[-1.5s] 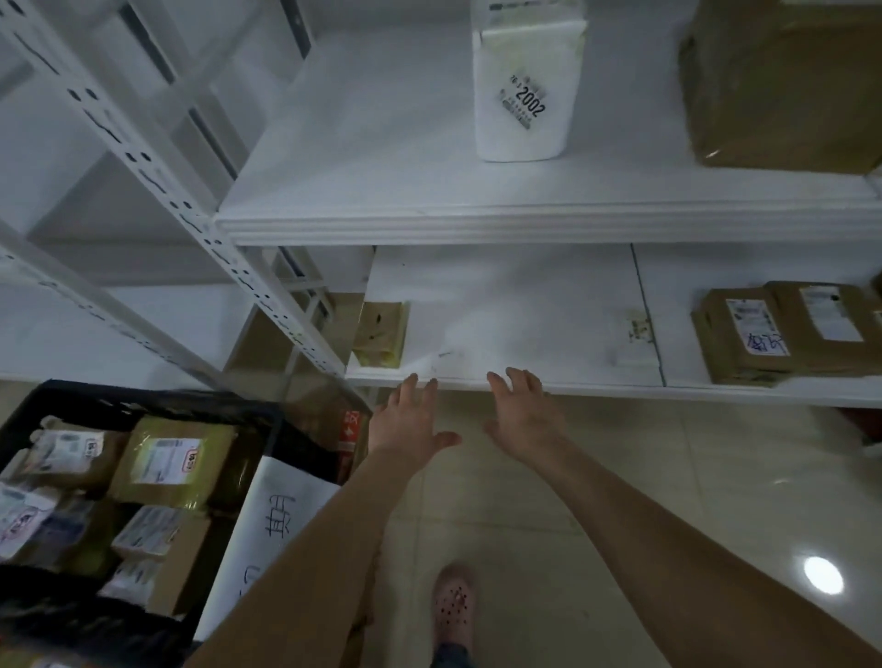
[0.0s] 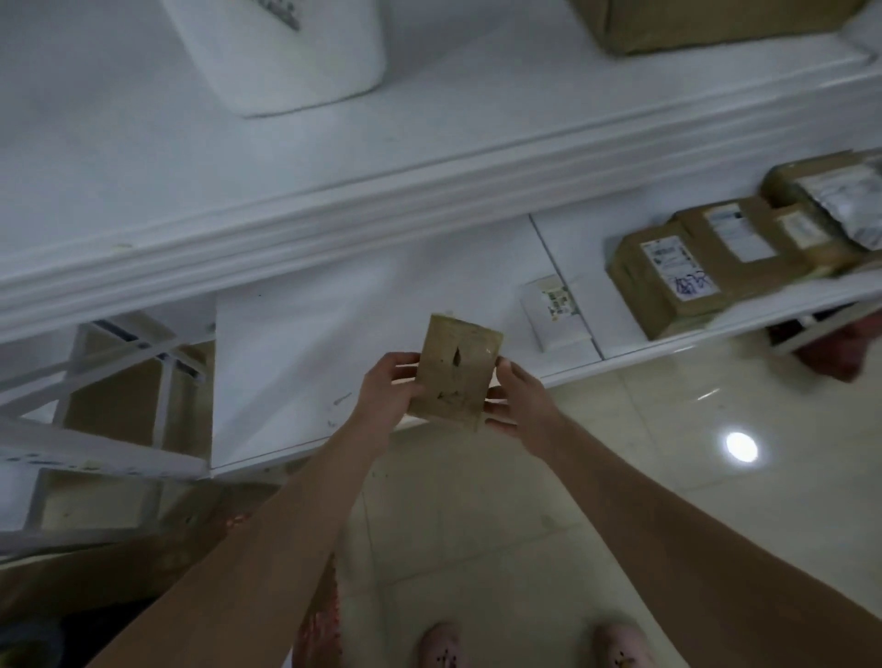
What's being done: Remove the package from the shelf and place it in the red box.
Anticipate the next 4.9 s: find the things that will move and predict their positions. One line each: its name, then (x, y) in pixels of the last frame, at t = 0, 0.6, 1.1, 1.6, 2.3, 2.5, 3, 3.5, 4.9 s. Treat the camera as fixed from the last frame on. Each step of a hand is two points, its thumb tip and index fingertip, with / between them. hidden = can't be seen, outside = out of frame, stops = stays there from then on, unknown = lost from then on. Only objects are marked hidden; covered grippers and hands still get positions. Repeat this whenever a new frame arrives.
small taped cardboard package with white label: (455, 370) (730, 361) outside (811, 358) (845, 314) (837, 336) (876, 369) (812, 395) hidden
left hand: (419, 391)/(422, 363) (621, 350)/(616, 348) (738, 390)/(676, 358) (731, 403)/(646, 409) (728, 353)/(610, 292) (705, 425)/(606, 310) (715, 470)/(689, 328) (696, 521)/(588, 337) unknown
right hand: (499, 359)/(482, 361) (710, 326)/(667, 361) (781, 361)/(781, 361) (729, 401)/(684, 394) (765, 340)/(722, 309) (769, 332)/(721, 322) (754, 360)/(704, 280) (718, 394)/(654, 273) unknown

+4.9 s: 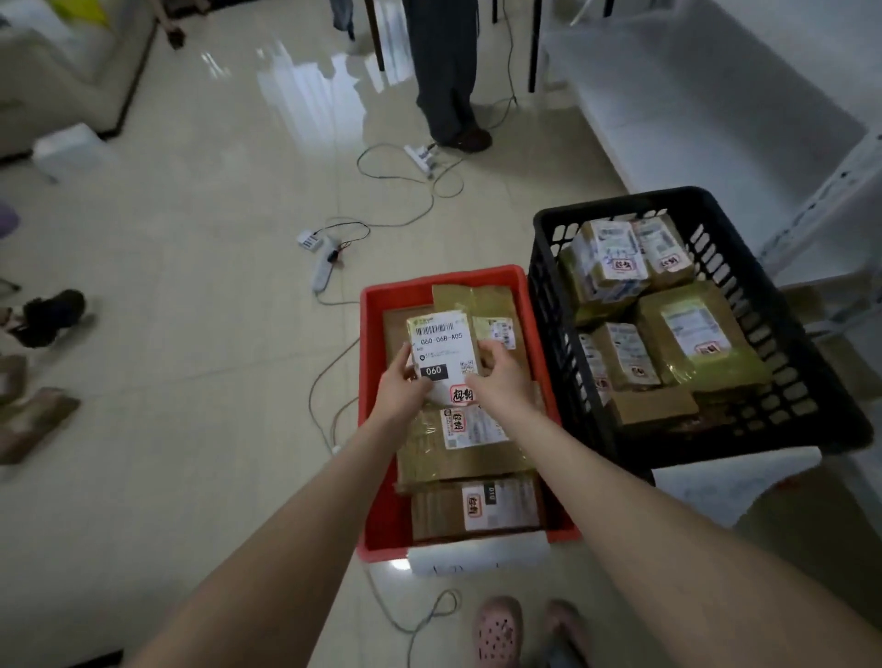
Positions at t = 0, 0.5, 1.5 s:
small taped cardboard package with white label: (444, 357) (406, 321) (408, 339)
left hand: (431, 390)/(415, 342) (395, 329)/(397, 324) (410, 357)/(411, 332)
right hand: (470, 376)/(477, 341) (427, 330)/(423, 314) (464, 361)/(463, 333)

